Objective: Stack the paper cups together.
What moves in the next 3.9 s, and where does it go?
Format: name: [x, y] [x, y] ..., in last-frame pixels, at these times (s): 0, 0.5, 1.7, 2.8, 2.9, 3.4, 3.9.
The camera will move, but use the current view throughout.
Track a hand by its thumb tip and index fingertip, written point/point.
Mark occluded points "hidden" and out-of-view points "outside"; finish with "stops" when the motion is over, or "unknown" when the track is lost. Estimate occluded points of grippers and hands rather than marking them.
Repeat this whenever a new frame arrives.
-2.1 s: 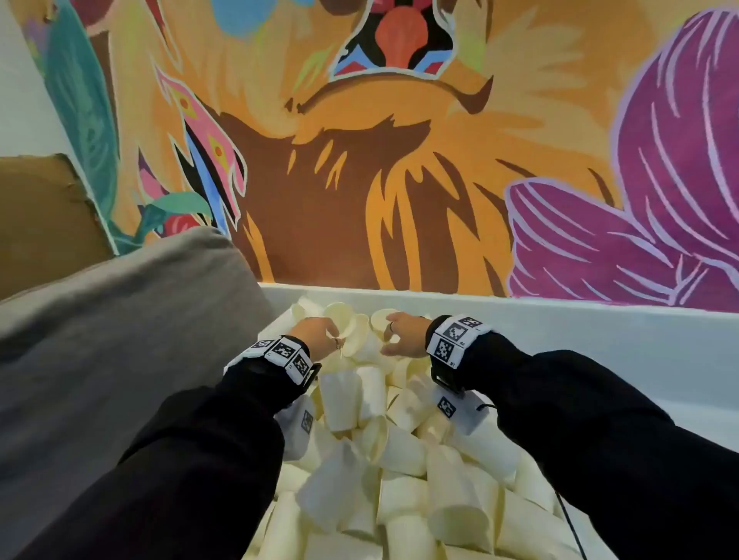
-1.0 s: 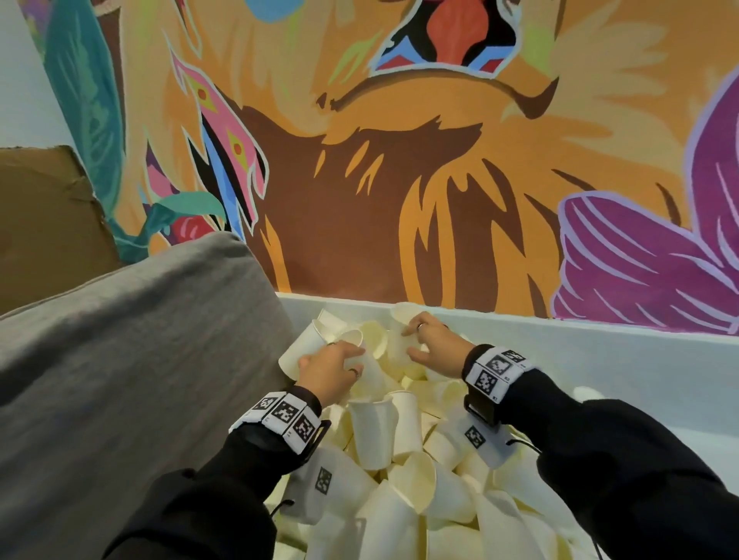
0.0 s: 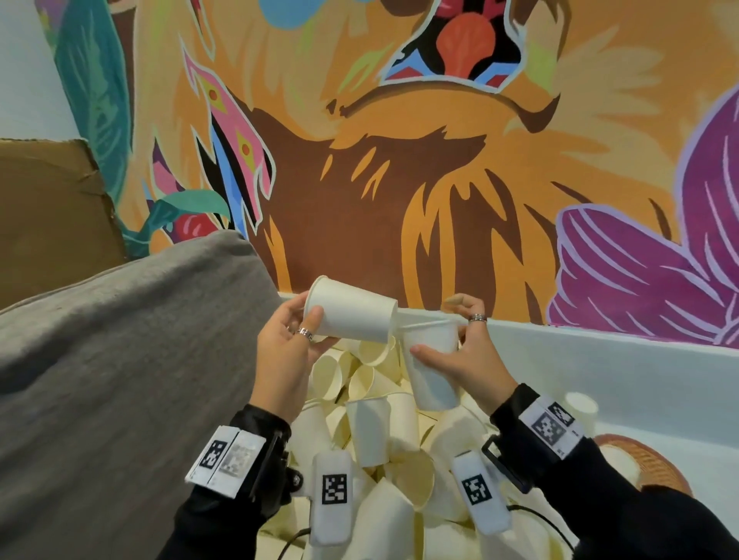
white paper cup: [351, 309] [349, 311] [314, 330] hidden hidden hidden hidden
white paper cup: [432, 364] [428, 359] [339, 356] [287, 359] [292, 361] [290, 367] [237, 359]
white paper cup: hidden hidden hidden [352, 320] [338, 288] [282, 339] hidden
left hand: [317, 308]/[316, 290] [311, 311]/[321, 310] [349, 356]/[310, 369] [313, 372]/[267, 316] [316, 377]/[276, 318] [317, 383]/[270, 297] [263, 364]/[223, 305]
right hand: [414, 349]/[443, 304] [403, 389]/[437, 319] [342, 384]/[352, 312] [364, 318]/[360, 331] [366, 295]/[349, 302] [307, 339]/[312, 384] [299, 359]/[306, 393]

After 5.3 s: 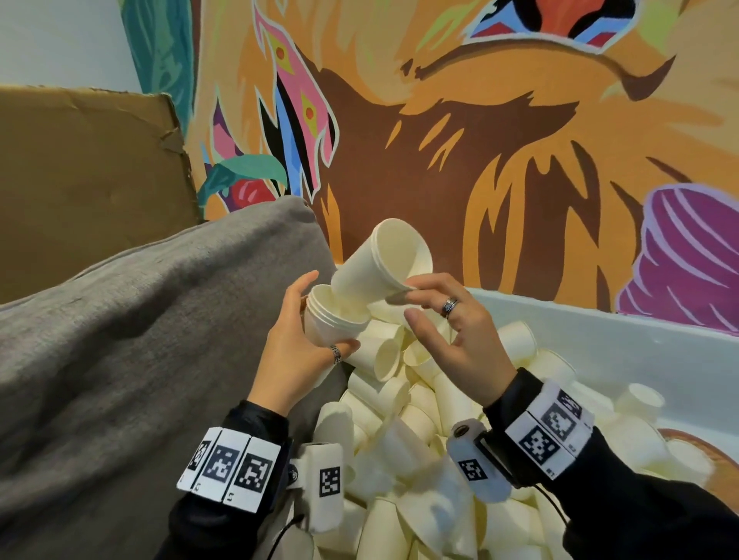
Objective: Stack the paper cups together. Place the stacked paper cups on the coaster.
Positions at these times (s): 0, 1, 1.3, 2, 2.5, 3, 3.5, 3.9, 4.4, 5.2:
white paper cup: [333, 326] [327, 324] [315, 323] [336, 318] [345, 324] [354, 319] [416, 329] [663, 376] outside outside
white paper cup: hidden hidden [370, 388] [407, 244] [380, 275] [365, 291] hidden hidden hidden hidden
left hand: [357, 341]/[318, 270] [354, 342]/[320, 273] [343, 340]/[303, 275] [362, 337]/[324, 268] [370, 347]/[336, 277] [378, 345]/[342, 265] [441, 327]/[397, 271] [626, 335]/[578, 351] outside outside
right hand: [410, 307]/[392, 300] [378, 346]/[376, 353] [356, 368]/[362, 370] [420, 275]/[414, 251] [417, 283]/[398, 286] [406, 304]/[382, 320] [421, 377]/[440, 323] [655, 400]/[654, 344] outside [734, 439]/outside

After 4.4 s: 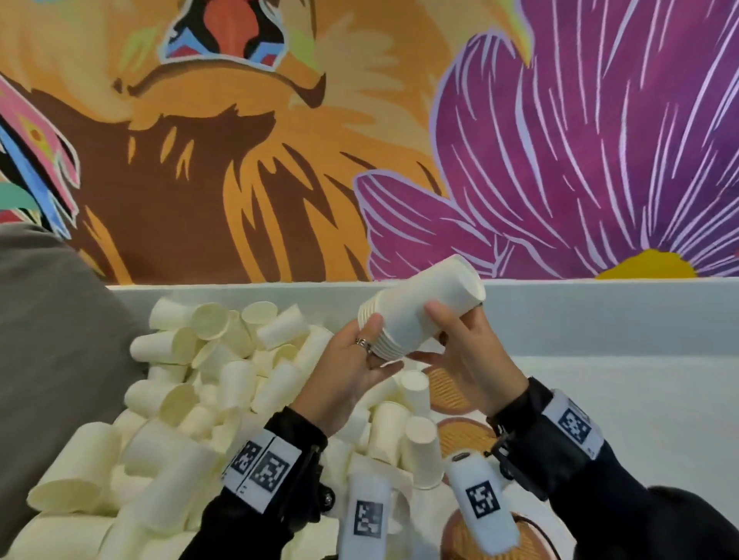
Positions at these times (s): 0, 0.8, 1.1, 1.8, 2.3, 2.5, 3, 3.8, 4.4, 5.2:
white paper cup: [420, 307] [457, 361] [454, 365] [444, 363] stops
white paper cup: hidden hidden hidden hidden hidden hidden [189, 481] [176, 365] [194, 363] [245, 336]
white paper cup: hidden hidden hidden hidden hidden hidden [249, 432] [241, 326] [242, 347] [261, 336]
left hand: [378, 313]/[391, 304] [437, 430]/[436, 416] [437, 435]/[434, 420] [411, 410]/[412, 380] [217, 391]/[235, 371] [188, 427]/[203, 397] [196, 478]/[193, 435] [193, 362]/[181, 325] [218, 366]/[213, 310] [247, 322]/[227, 293]
right hand: [423, 307]/[425, 279] [444, 359]/[464, 341] [442, 368]/[462, 347] [433, 317]/[444, 300] [264, 365]/[259, 359] [231, 425]/[223, 410] [234, 446]/[245, 427] [227, 351]/[250, 283] [248, 361]/[229, 311] [255, 361]/[253, 309]

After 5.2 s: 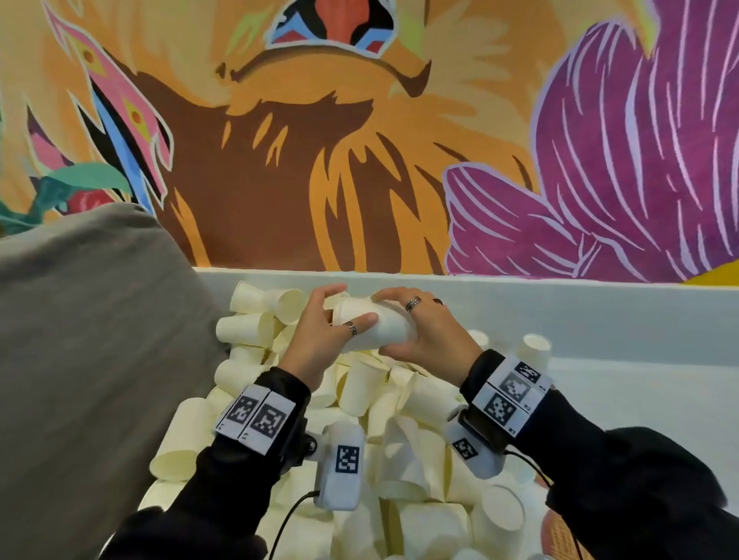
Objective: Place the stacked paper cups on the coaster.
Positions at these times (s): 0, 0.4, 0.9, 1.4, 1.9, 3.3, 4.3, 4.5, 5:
white paper cup: [367, 323] [300, 322] [258, 310] [258, 301] [263, 310] [149, 315] [198, 314] [185, 309] [176, 299]
white paper cup: hidden hidden [345, 371] [339, 333] [312, 318] hidden hidden hidden hidden
white paper cup: hidden [327, 426] [327, 426] [327, 426] [327, 426] [268, 434] [238, 315] hidden hidden
left hand: [374, 310]/[348, 281] [293, 310]/[291, 288] [247, 303]/[251, 279] [247, 291]/[246, 263] [262, 296]/[265, 270] [139, 301]/[139, 276] [214, 304]/[200, 268] [188, 297]/[178, 264] [178, 288]/[174, 258]
right hand: [377, 349]/[373, 297] [363, 336]/[368, 348] [343, 359]/[347, 351] [316, 340]/[326, 288] [310, 347]/[297, 277] [254, 438]/[262, 402] [221, 329]/[225, 279] [285, 310]/[295, 305] [302, 388]/[322, 332]

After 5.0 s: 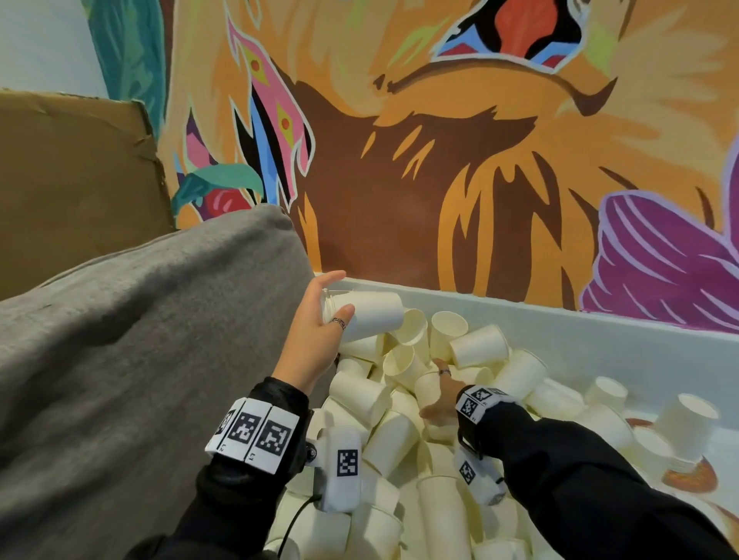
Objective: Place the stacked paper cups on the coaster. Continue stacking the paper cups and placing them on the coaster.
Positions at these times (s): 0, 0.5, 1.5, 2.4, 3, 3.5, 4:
white paper cup: [364, 314] [381, 313] [703, 356] outside [720, 516] [699, 480] [699, 480]
white paper cup: [434, 403] [452, 339] hidden hidden hidden hidden hidden
left hand: [349, 300]/[347, 267] [367, 297]/[369, 264] outside/[716, 318] outside [695, 534]/[706, 530] [703, 504]/[691, 473] [579, 447]/[548, 409]
right hand: [420, 414]/[438, 356] [452, 372]/[460, 316] outside outside [738, 546]/[733, 494] outside [648, 439]/[647, 443]

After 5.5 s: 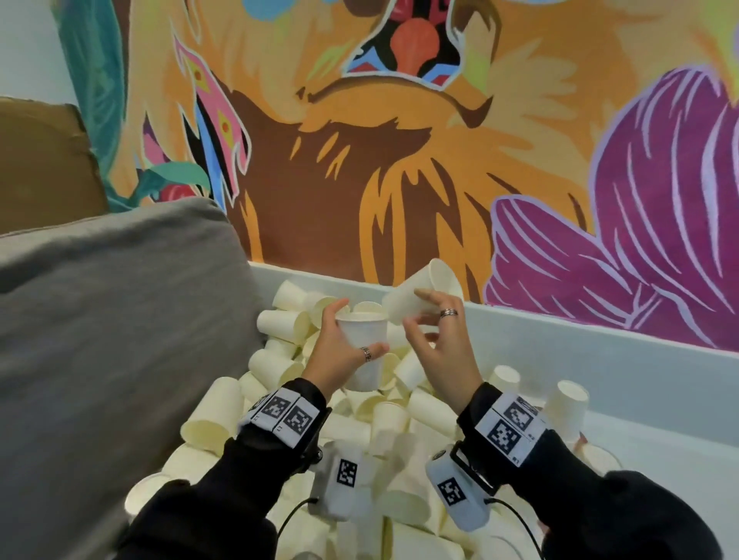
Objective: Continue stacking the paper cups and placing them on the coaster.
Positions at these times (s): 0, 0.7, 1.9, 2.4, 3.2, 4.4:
white paper cup: [363, 348] [225, 321] [191, 309] [231, 310] [208, 301] [232, 302]
white paper cup: [421, 291] [230, 297] hidden hidden hidden hidden
white paper cup: hidden hidden [268, 279] [245, 277] [212, 287] hidden
white paper cup: [275, 369] [275, 369] [275, 369] [275, 369] [270, 364] [244, 289]
left hand: [388, 344]/[349, 299] [246, 334]/[220, 274] [211, 325]/[183, 269] [248, 332]/[238, 273] [225, 321]/[197, 268] [247, 326]/[223, 270]
right hand: [406, 316]/[414, 290] [266, 286]/[258, 305] [249, 283]/[276, 266] [246, 256]/[252, 267] [264, 366]/[269, 373] [293, 259]/[272, 297]

